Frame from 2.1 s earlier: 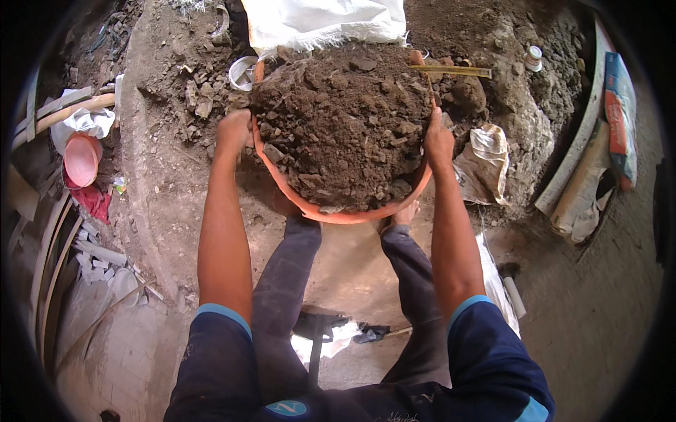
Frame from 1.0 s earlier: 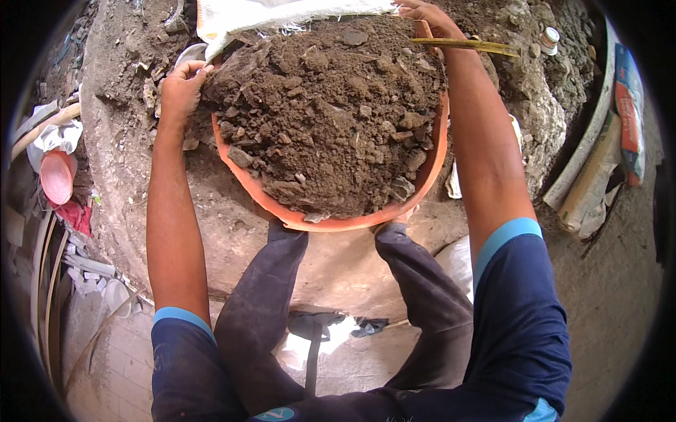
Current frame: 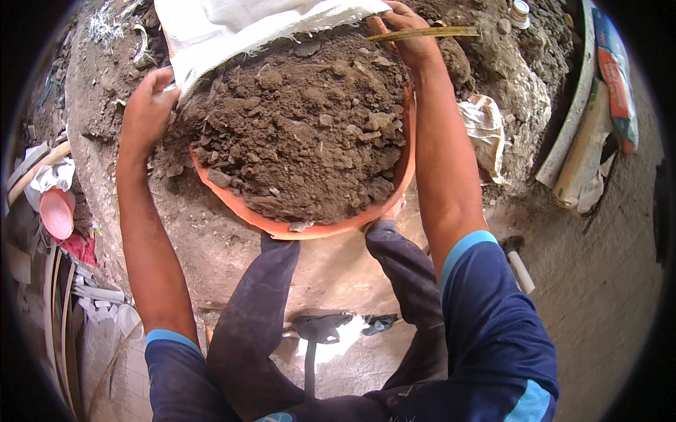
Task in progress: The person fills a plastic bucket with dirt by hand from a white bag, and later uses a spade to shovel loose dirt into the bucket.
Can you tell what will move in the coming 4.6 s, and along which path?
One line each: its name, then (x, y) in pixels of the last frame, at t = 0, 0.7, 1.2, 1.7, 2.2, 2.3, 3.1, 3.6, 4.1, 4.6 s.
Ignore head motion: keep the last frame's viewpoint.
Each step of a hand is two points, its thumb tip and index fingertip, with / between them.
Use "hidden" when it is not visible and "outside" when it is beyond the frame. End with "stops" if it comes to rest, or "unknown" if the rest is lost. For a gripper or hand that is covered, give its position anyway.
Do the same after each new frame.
orange plastic scoop bucket: (302, 132) (302, 131) (306, 128) (306, 127) (309, 148) (310, 151) (314, 147) (314, 146) (307, 144) (307, 144)
white woven sack: (254, 23) (229, 22) (221, 27) (218, 25) (305, 39) (309, 38) stops
thin yellowish bamboo stick: (423, 33) (423, 33) (423, 33) (423, 33) (423, 33) (423, 33) (423, 33) (423, 33) (425, 119) (366, 108)
left hand: (178, 86)/(174, 77) (347, 12)/(339, 8) outside (354, 6)/outside (389, 89)/(385, 74) (389, 94)/(386, 77) (179, 94)/(201, 90) (191, 101)/(201, 92) (194, 103)/(198, 96) (186, 104)/(193, 95)
right hand: (381, 11)/(380, 4) (378, 13)/(371, 9) (385, 15)/(374, 9) (380, 10)/(367, 6) (417, 75)/(413, 69) (421, 79)/(417, 74) (424, 85)/(419, 75) (429, 78)/(426, 66) (404, 100)/(406, 83) (380, 126)/(376, 95)

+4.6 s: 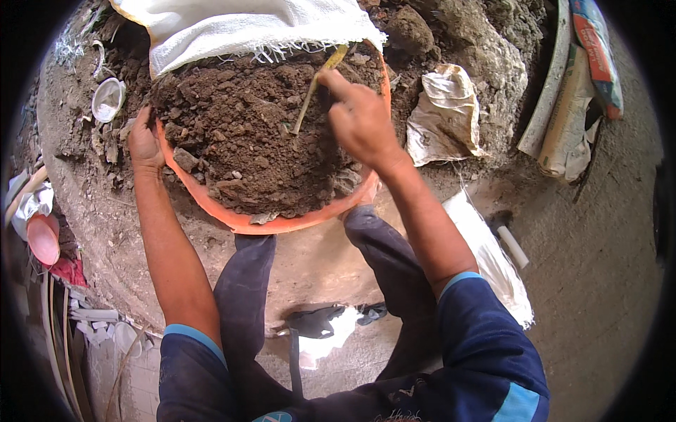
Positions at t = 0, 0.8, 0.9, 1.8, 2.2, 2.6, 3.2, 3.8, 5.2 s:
orange plastic scoop bucket: (275, 135) (278, 133) (275, 134) (278, 136) (274, 137) (278, 136) (278, 137) (286, 143) (332, 366)
white woven sack: (259, 25) (257, 21) (252, 19) (266, 32) (256, 33) (260, 35) (266, 31) (251, 10) (252, 238)
thin yellowish bamboo stick: (318, 84) (425, 47) (414, 47) (413, 72) (413, 83) (410, 90) (419, 92) (408, 85) (505, 291)
left hand: (147, 108)/(153, 98) (164, 91)/(175, 91) (164, 93)/(174, 94) (167, 90)/(177, 97) (165, 94)/(180, 97) (160, 104)/(171, 97) (163, 102)/(176, 93) (174, 112)/(180, 113) (187, 333)/(198, 327)
right hand: (337, 103)/(333, 72) (365, 50)/(371, 40) (357, 50)/(363, 44) (377, 54)/(383, 55) (374, 50)/(360, 42) (379, 60)/(368, 47) (373, 55)/(370, 53) (365, 54)/(365, 57) (428, 271)/(416, 252)

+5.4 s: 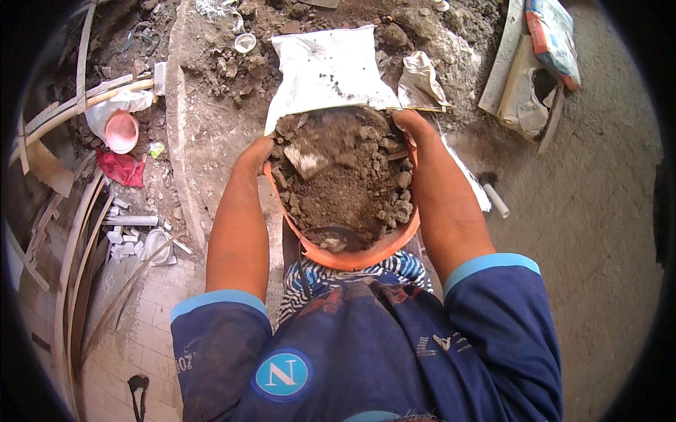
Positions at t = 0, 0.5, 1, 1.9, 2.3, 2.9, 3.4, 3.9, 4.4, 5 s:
orange plastic scoop bucket: (342, 184) (352, 173) (340, 173) (344, 176) (347, 180) (346, 181) (347, 179) (335, 164) (332, 149) (341, 151)
white woven sack: (328, 71) (336, 64) (324, 62) (328, 65) (333, 66) (330, 64) (334, 63) (333, 54) (329, 48) (327, 50)
thin yellowish bamboo stick: (423, 109) (436, 108) (406, 93) (381, 103) (398, 113) hidden hidden hidden hidden hidden
left hand: (266, 140)/(268, 149) (283, 121)/(278, 133) (273, 129)/(272, 140) (285, 137)/(280, 146) (287, 140)/(282, 150) (288, 137)/(293, 153) (289, 132)/(290, 141) (274, 112)/(274, 119) (268, 100)/(270, 107) (274, 96)/(291, 95)
right hand: (394, 118)/(391, 121) (402, 98)/(396, 107) (383, 105)/(380, 108) (380, 116)/(382, 117) (382, 119)/(385, 121) (377, 118)/(384, 122) (383, 122)/(386, 129) (384, 93)/(387, 97) (384, 84)/(384, 89) (394, 95)/(398, 97)

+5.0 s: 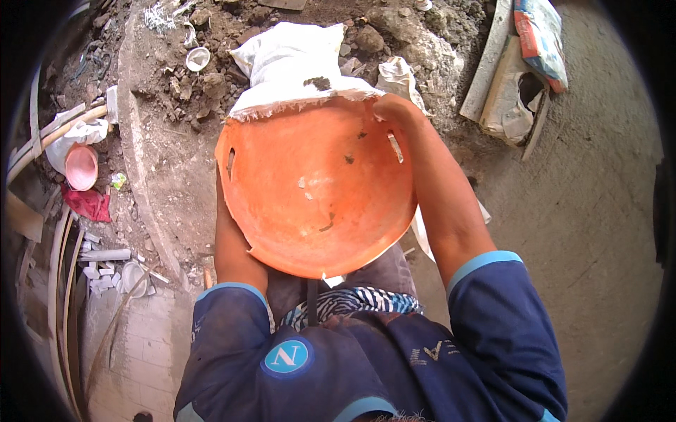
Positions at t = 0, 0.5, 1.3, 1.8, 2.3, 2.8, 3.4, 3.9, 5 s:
orange plastic scoop bucket: (316, 187) (318, 208) (374, 183) (508, 215) (500, 22) outside outside stops
white woven sack: (296, 65) (300, 70) (302, 71) (303, 85) (309, 88) (304, 87) (305, 92) (312, 91) (280, 62)
left hand: (235, 127)/(255, 124) (243, 122)/(259, 123) (267, 111)/(277, 112) (275, 119)/(275, 125) (278, 121)/(276, 130) (265, 123)/(268, 131) (287, 151)/(272, 146) (283, 149)/(271, 144) (229, 82)/(228, 89)
right hand: (375, 118)/(379, 118) (391, 178)/(386, 167) (465, 192)/(450, 169) (571, 228)/(570, 209) (561, 46)/(558, 48) (344, 120)/(344, 130) (353, 150)/(353, 151) (355, 137)/(360, 140) (312, 90)/(319, 101)

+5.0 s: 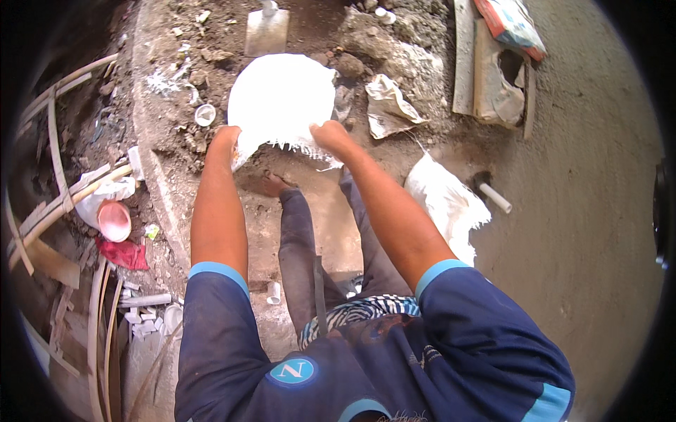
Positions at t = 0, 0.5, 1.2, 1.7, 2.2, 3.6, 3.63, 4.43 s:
white woven sack: (282, 105) (292, 136) (332, 257) (379, 236) (373, 207) (382, 202) (384, 202) (401, 195)
left hand: (243, 129)/(244, 136) (250, 181)/(262, 183) (305, 277)/(305, 277) (394, 248)/(387, 249) (367, 219)/(361, 219) (348, 246)/(335, 239) (339, 248)/(326, 243) (264, 276)/(267, 283)
right hand: (312, 125)/(321, 133) (346, 168)/(346, 176) (384, 320)/(378, 322) (419, 300)/(412, 302) (396, 263)/(394, 263) (417, 267)/(415, 269) (419, 267)/(418, 270) (426, 270)/(424, 267)

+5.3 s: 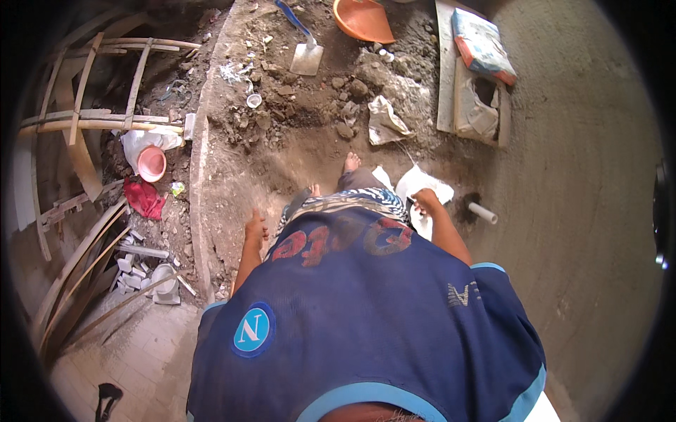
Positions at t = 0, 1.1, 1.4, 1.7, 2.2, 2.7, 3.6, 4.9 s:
left hand: (255, 206)/(264, 218) (272, 182)/(272, 183) (265, 196)/(265, 196) (257, 218)/(260, 221) (236, 192)/(236, 193) (246, 168)/(245, 171) (287, 24)/(271, 16) (257, 26)/(252, 26)
right hand: (411, 195)/(413, 200) (425, 175)/(428, 177) (411, 177)/(412, 180) (400, 195)/(401, 198) (419, 194)/(419, 196) (395, 204)/(397, 209) (424, 147)/(426, 151) (349, 63)/(357, 68)

